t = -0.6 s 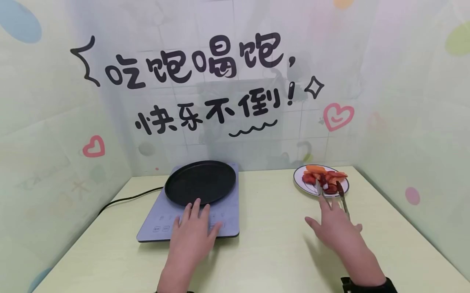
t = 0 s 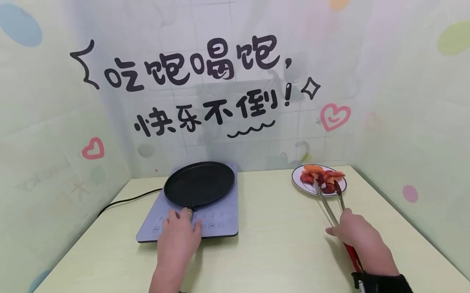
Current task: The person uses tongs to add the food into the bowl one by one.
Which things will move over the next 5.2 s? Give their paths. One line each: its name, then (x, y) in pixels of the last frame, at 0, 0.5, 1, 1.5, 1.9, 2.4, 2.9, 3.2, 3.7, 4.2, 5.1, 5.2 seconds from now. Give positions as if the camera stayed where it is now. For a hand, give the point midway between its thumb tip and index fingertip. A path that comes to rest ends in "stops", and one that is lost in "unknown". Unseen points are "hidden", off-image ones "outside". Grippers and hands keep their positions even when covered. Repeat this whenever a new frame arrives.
metal tongs with red handles: (340, 220) (340, 223) (346, 211) (343, 206) (342, 207) (343, 204) (327, 197) (310, 201) (276, 207) (255, 209) (251, 216) (251, 216)
dark red curved food piece: (322, 181) (322, 181) (322, 181) (322, 181) (324, 180) (323, 176) (301, 165) (274, 166) (235, 177) (214, 185) (209, 194) (209, 194)
right hand: (331, 226) (335, 235) (341, 221) (336, 213) (335, 216) (336, 211) (322, 203) (303, 208) (271, 211) (251, 211) (247, 218) (246, 219)

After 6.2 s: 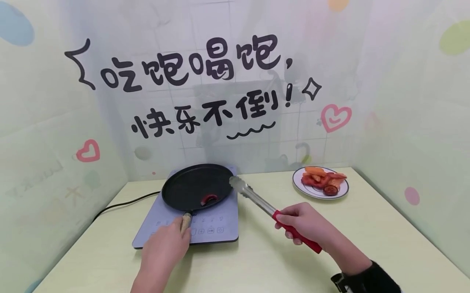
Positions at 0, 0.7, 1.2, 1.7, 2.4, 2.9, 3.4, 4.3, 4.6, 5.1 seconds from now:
metal tongs with red handles: (274, 213) (313, 192) (332, 196) (333, 200) (328, 199) (327, 199) (327, 197) (296, 204) (286, 209) (271, 207)
orange food strip: (315, 171) (315, 171) (315, 171) (315, 171) (315, 171) (318, 172) (317, 169) (275, 164) (258, 169) (238, 172)
right hand: (268, 219) (307, 196) (325, 199) (325, 204) (320, 203) (319, 199) (318, 200) (291, 209) (280, 214) (266, 212)

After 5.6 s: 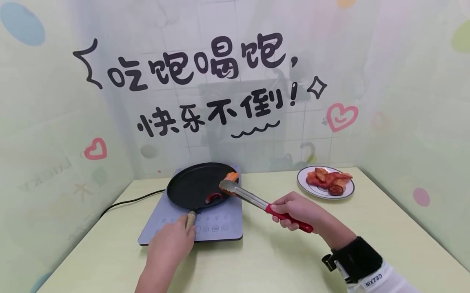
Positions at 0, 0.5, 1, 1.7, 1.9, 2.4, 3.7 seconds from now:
metal tongs with red handles: (266, 207) (261, 205) (267, 204) (264, 201) (264, 201) (262, 199) (304, 159)
right hand: (262, 211) (259, 210) (264, 210) (259, 207) (259, 206) (255, 202) (298, 162)

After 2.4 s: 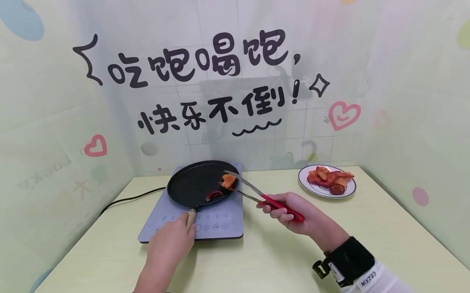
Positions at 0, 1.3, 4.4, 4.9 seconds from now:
metal tongs with red handles: (263, 198) (306, 159) hidden hidden
right hand: (257, 201) (301, 161) unknown

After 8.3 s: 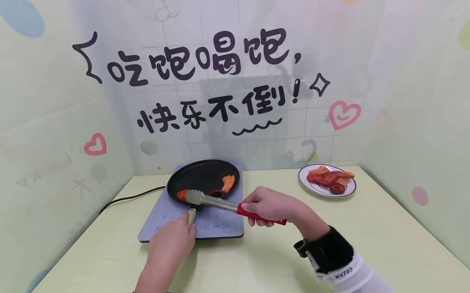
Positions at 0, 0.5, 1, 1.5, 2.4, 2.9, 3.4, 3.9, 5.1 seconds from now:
metal tongs with red handles: (236, 208) (238, 203) (243, 199) (245, 197) (249, 193) (280, 182) (324, 172) (352, 186) (370, 197)
right hand: (234, 213) (236, 208) (241, 203) (243, 202) (246, 202) (273, 193) (314, 181) (344, 195) (365, 205)

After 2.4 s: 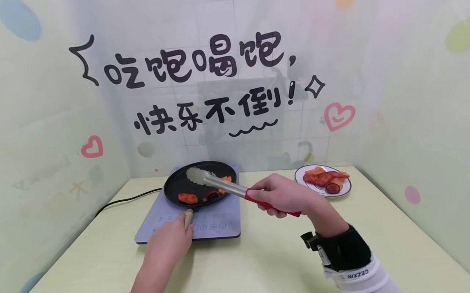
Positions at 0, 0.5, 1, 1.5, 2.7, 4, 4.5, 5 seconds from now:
metal tongs with red handles: (245, 193) (275, 182) (318, 172) (346, 185) (364, 196) hidden hidden (360, 189)
round brown food piece: (333, 188) (333, 188) (333, 188) (333, 188) (333, 188) hidden hidden (321, 178)
right hand: (242, 202) (268, 192) (308, 180) (338, 194) (359, 204) unknown

